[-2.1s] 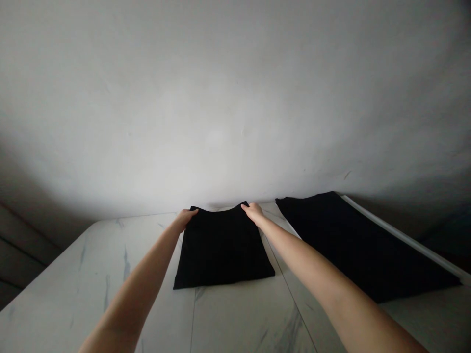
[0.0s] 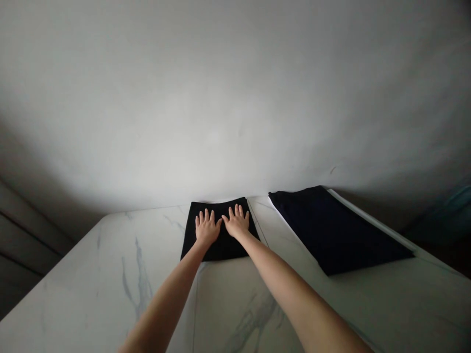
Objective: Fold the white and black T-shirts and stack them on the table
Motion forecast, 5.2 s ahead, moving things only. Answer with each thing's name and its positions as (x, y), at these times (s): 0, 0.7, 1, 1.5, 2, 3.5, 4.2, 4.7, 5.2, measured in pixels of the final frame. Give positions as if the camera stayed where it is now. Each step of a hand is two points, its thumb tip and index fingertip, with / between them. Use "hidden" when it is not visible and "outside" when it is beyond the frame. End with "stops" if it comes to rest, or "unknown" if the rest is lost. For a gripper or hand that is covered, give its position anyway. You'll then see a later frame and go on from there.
black T-shirt: (220, 229) (220, 229) (220, 231) (224, 251) (234, 296) (237, 296) (420, 278) (324, 229) (334, 225)
left hand: (220, 220)/(212, 210) (216, 241)/(214, 224) (196, 266)/(205, 246) (178, 292)/(201, 276) (222, 267)/(218, 244) (211, 246)/(207, 239) (354, 232)/(340, 223) (286, 201)/(283, 201) (319, 226)/(310, 227)
right hand: (223, 214)/(230, 207) (226, 235)/(233, 221) (247, 257)/(236, 243) (277, 279)/(257, 271) (246, 251)/(249, 231) (273, 236)/(271, 234) (433, 209)/(409, 208) (332, 192)/(328, 193) (351, 212)/(353, 216)

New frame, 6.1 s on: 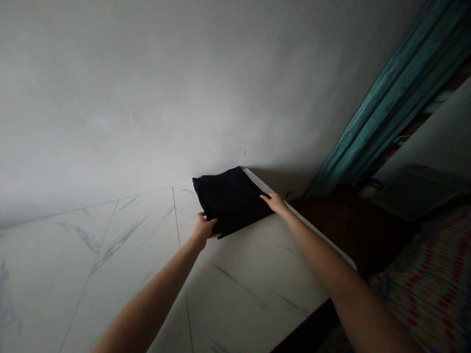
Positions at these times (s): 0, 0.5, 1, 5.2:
left hand: (218, 217)/(208, 213) (226, 213)/(221, 198) (240, 209)/(235, 198) (141, 241)/(149, 237)
right hand: (260, 194)/(263, 198) (248, 194)/(247, 187) (238, 196)/(239, 191) (263, 187)/(262, 187)

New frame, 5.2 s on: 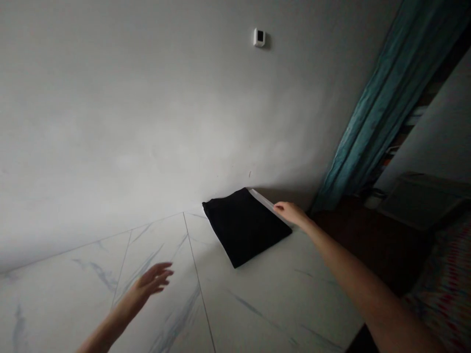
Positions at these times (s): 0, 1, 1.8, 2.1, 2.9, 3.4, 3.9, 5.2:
black T-shirt: (245, 225) (228, 290) outside outside (106, 259) outside outside outside
navy T-shirt: hidden hidden hidden outside outside outside outside (55, 304)
white T-shirt with lettering: (265, 202) (255, 238) outside outside (227, 345) stops
right hand: (274, 209)/(272, 209) (263, 269)/(268, 269) (213, 293)/(207, 285) (197, 296)/(198, 295) (94, 189)/(116, 180) outside unknown

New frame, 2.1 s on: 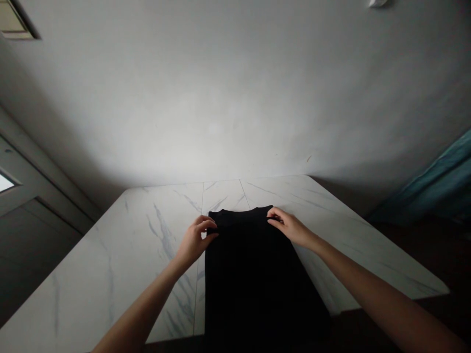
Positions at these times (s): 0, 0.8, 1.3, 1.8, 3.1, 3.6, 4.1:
black T-shirt: (254, 279) (212, 184) (119, 176) (117, 251) (117, 251) (117, 251) hidden
navy T-shirt: (241, 217) (241, 217) (241, 217) (241, 217) (201, 194) (100, 164) (122, 249)
white T-shirt with lettering: (308, 269) (291, 247) stops
left hand: (216, 233)/(216, 230) (152, 149)/(151, 146) (50, 176)/(46, 176) (39, 321)/(56, 316) (156, 165)/(152, 165) unknown
right hand: (268, 220)/(267, 221) (219, 137)/(227, 134) (150, 167)/(150, 165) (123, 322)/(123, 299) (235, 184)/(236, 178) (148, 166)/(139, 158) (198, 250)/(192, 244)

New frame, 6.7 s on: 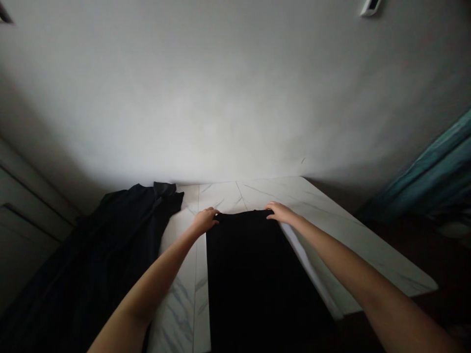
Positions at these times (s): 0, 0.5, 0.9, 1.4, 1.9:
black T-shirt: (259, 277) (252, 259) (179, 165) (11, 254) (112, 243)
left hand: (216, 222)/(220, 215) (194, 208)/(192, 211) (68, 101)/(67, 98) unknown
right hand: (268, 217)/(263, 212) (262, 204)/(261, 196) (190, 74)/(183, 73) (107, 237)/(91, 233) (230, 231)/(223, 227)

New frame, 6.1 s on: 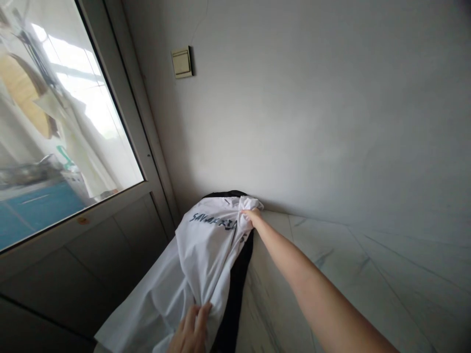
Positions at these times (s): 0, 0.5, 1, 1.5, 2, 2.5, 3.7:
white T-shirt with lettering: hidden (199, 282) (210, 282) (217, 256) (211, 261) (286, 233) hidden

